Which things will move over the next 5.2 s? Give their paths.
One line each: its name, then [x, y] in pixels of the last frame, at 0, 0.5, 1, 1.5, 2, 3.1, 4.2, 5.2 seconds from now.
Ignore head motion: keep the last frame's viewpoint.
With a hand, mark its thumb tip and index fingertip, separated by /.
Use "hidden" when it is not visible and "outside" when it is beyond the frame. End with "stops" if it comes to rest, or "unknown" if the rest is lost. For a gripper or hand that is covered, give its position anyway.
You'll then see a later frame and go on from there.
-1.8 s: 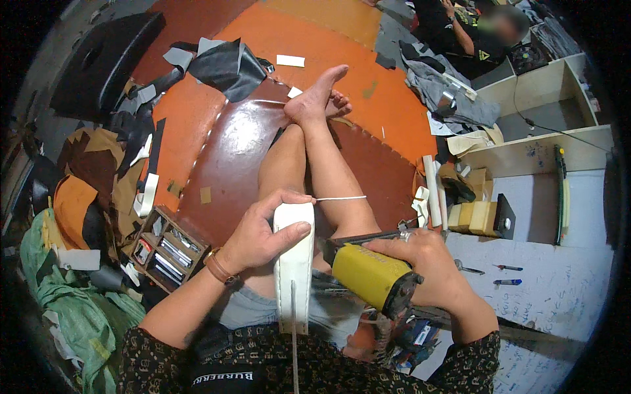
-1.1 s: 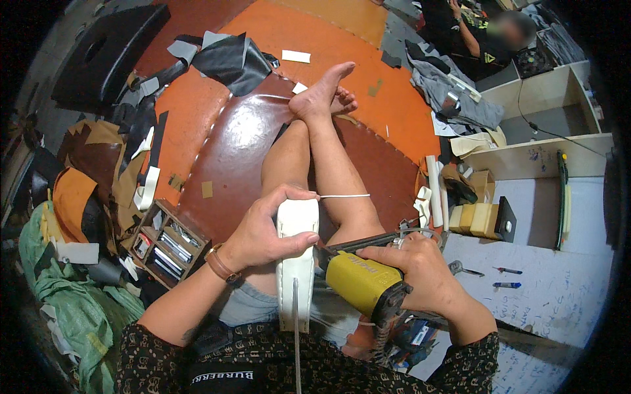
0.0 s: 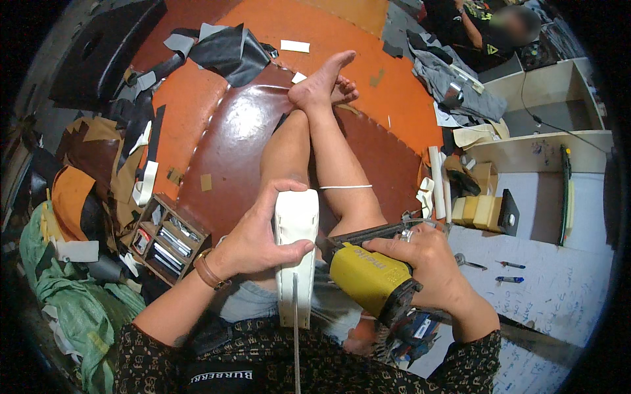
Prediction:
left hand: [308, 248]/[299, 190] [306, 244]/[299, 187] [306, 239]/[300, 188] [307, 236]/[303, 190] [305, 237]/[303, 188] [307, 235]/[301, 187] [305, 231]/[303, 187] [307, 236]/[301, 189]

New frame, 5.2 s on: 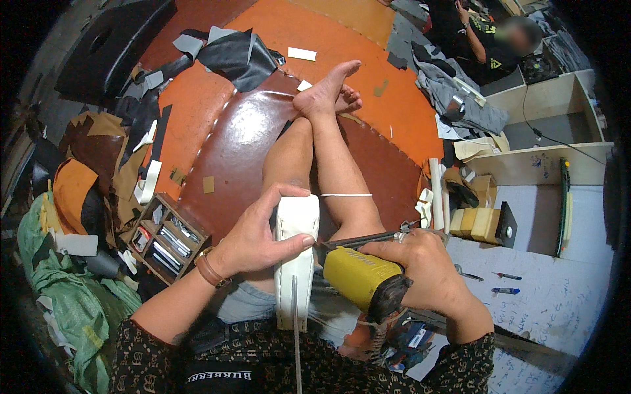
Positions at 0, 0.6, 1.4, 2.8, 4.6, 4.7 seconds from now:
white padded armrest with metal bracket: [295, 267] [295, 268] [294, 267] [357, 344] [394, 309] [394, 309]
yellow pneumatic staple gun: [362, 276] [371, 279] [363, 273] [426, 311] [386, 326] [387, 326]
left hand: [308, 241]/[304, 195] [307, 239]/[307, 197] [305, 230]/[306, 193] [312, 350]/[352, 228] [404, 340]/[408, 320] [403, 340]/[407, 320]
right hand: [375, 290]/[365, 250] [383, 294]/[374, 249] [377, 286]/[366, 244] [418, 312]/[412, 309] [370, 325]/[380, 299] [369, 325]/[380, 300]

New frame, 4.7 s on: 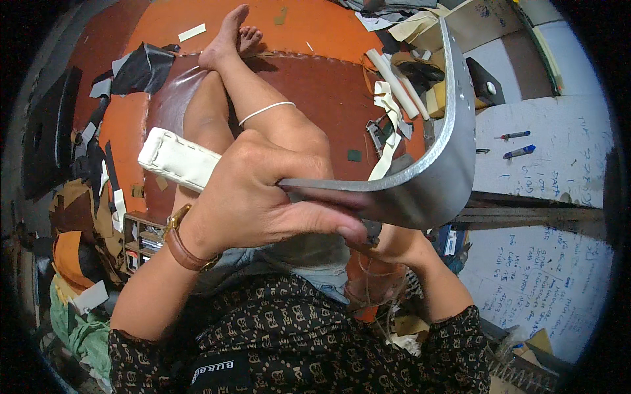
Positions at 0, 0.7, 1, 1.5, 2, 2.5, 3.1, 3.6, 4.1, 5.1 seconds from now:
white padded armrest with metal bracket: [306, 189] [308, 178] [305, 184] [301, 193] [303, 195] [214, 132] [210, 127] [133, 289] outside [165, 194]
yellow pneumatic staple gun: [372, 232] [367, 228] [367, 230] [368, 232] [356, 233] [365, 234] hidden hidden hidden hidden
left hand: [349, 235]/[343, 202] [351, 228]/[357, 191] [348, 230]/[348, 199] [344, 231]/[326, 203] [343, 234]/[329, 209] [156, 40]/[198, 54] [46, 117]/[83, 89] unknown
right hand: [349, 239]/[347, 202] [364, 248]/[368, 228] [359, 251]/[357, 223] [353, 246]/[346, 209] [346, 239]/[343, 208] [355, 243]/[363, 228] [312, 172]/[353, 122] unknown

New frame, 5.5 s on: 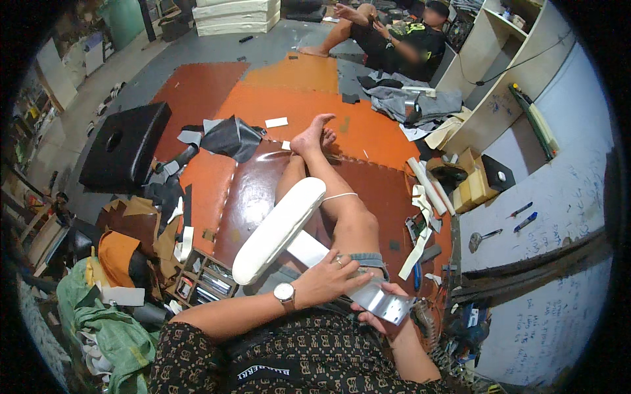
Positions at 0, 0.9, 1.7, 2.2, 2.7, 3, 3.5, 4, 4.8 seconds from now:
white padded armrest with metal bracket: [296, 241] [291, 239] [334, 228] [309, 234] [321, 228] [338, 195] [344, 195] [328, 203] [328, 192]
left hand: [349, 284]/[371, 273] [255, 223]/[260, 230] [314, 242]/[334, 258] [307, 247]/[326, 254] [292, 233]/[322, 255] [284, 203]/[302, 222] [304, 195]/[318, 209] [310, 213]/[312, 217] [302, 199]/[308, 205]
right hand: [388, 281]/[362, 281] [427, 304]/[367, 266] [386, 176]/[352, 159] [300, 186]/[298, 169] [340, 159]/[314, 180] [433, 133]/[400, 153] [434, 153]/[416, 177] [407, 152]/[395, 181] [412, 148]/[403, 178]

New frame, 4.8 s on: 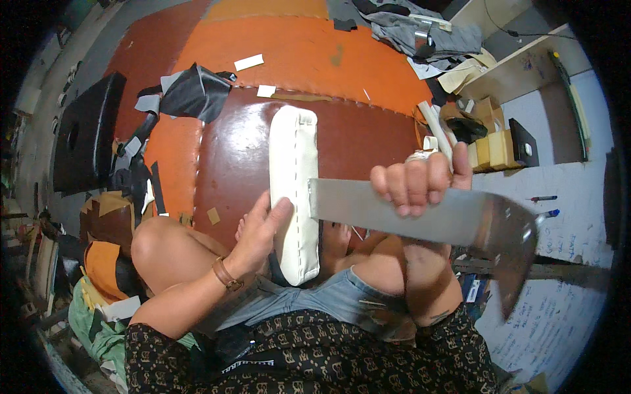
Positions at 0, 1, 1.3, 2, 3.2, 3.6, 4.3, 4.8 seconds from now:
white padded armrest with metal bracket: [317, 199] [299, 213] [302, 209] stops
left hand: [282, 198]/[293, 193] [224, 199]/[276, 193] [230, 187]/[279, 190] [235, 188]/[284, 195] [254, 192]/[284, 198] stops
right hand: [459, 143]/[441, 203] [470, 137]/[463, 195] [462, 134]/[455, 191] [462, 136]/[456, 194] [442, 135]/[437, 187] [438, 134]/[436, 183] [441, 135]/[437, 182] [438, 131]/[440, 178]

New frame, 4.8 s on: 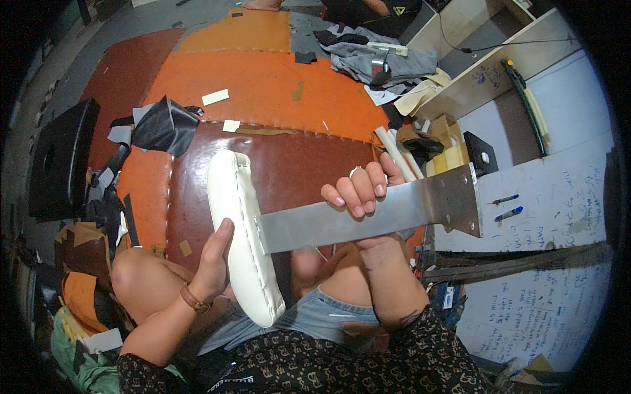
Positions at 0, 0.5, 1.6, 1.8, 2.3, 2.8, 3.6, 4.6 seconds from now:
white padded armrest with metal bracket: [268, 233] [268, 233] [185, 215] [197, 197] [204, 167] [220, 193] [219, 191] [198, 189]
left hand: [226, 220]/[253, 224] [227, 219]/[254, 225] [120, 203]/[152, 175] [122, 206]/[153, 172] [165, 203]/[219, 186] [181, 218]/[213, 202] [175, 208]/[228, 202] [189, 199]/[209, 200]
right hand: [384, 155]/[387, 196] [386, 155]/[385, 193] [269, 257]/[244, 237] [259, 263]/[253, 214] [240, 269]/[269, 196] [243, 247]/[247, 206] [261, 226]/[249, 211] [245, 278]/[260, 225]

